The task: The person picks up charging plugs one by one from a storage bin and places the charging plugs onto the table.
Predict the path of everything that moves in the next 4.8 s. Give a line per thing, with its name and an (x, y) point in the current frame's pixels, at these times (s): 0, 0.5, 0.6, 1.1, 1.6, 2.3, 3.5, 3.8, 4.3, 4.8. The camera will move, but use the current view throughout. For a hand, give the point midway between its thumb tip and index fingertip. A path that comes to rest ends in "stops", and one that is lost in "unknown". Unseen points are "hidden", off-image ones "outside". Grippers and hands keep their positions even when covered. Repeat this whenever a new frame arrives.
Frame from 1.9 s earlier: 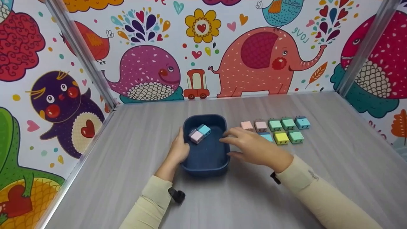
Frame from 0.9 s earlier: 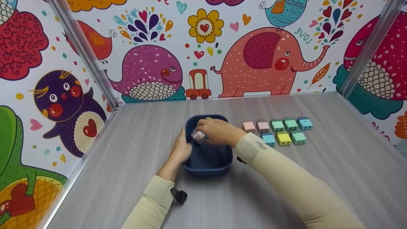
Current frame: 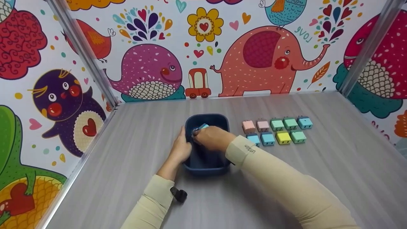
pink charging plug: (197, 135) hidden hidden hidden hidden (211, 147) (217, 141) (225, 137) (240, 136) (261, 131)
right hand: (199, 145) (206, 150) (205, 149) (201, 149) (203, 150) (207, 148) (213, 144) (220, 141) (236, 141) (257, 134)

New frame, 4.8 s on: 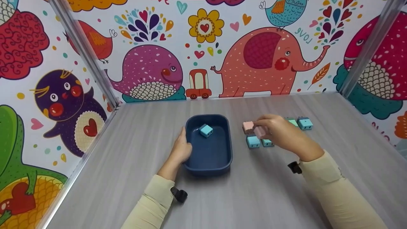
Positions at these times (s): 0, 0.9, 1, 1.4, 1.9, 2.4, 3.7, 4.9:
pink charging plug: (261, 132) (302, 124) (305, 124) (311, 128) (311, 135) (311, 136) (311, 136) hidden
right hand: (257, 135) (298, 127) (301, 127) (306, 131) (306, 135) (305, 137) (305, 137) (265, 126)

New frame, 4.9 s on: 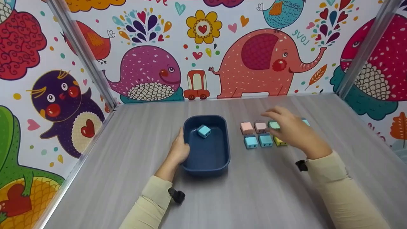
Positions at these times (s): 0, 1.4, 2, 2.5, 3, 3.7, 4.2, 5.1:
blue charging plug: (203, 131) (202, 133) (202, 135) (203, 135) (205, 142) (205, 145) (206, 148) (208, 144)
right hand: (263, 127) (202, 134) (201, 135) (202, 137) (204, 142) (203, 145) stops

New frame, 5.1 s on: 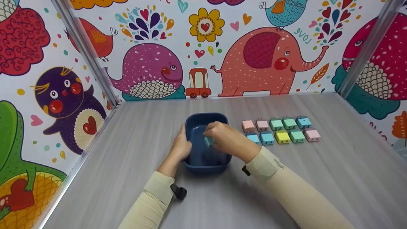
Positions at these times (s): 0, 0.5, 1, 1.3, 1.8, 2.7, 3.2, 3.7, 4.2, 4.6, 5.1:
blue charging plug: (210, 141) (217, 139) (234, 135) (243, 135) (255, 138) (254, 147) (255, 151) (255, 154) stops
right hand: (206, 144) (213, 143) (229, 139) (238, 139) (251, 141) (252, 151) (254, 154) (254, 156) (255, 158) (255, 155) (254, 149)

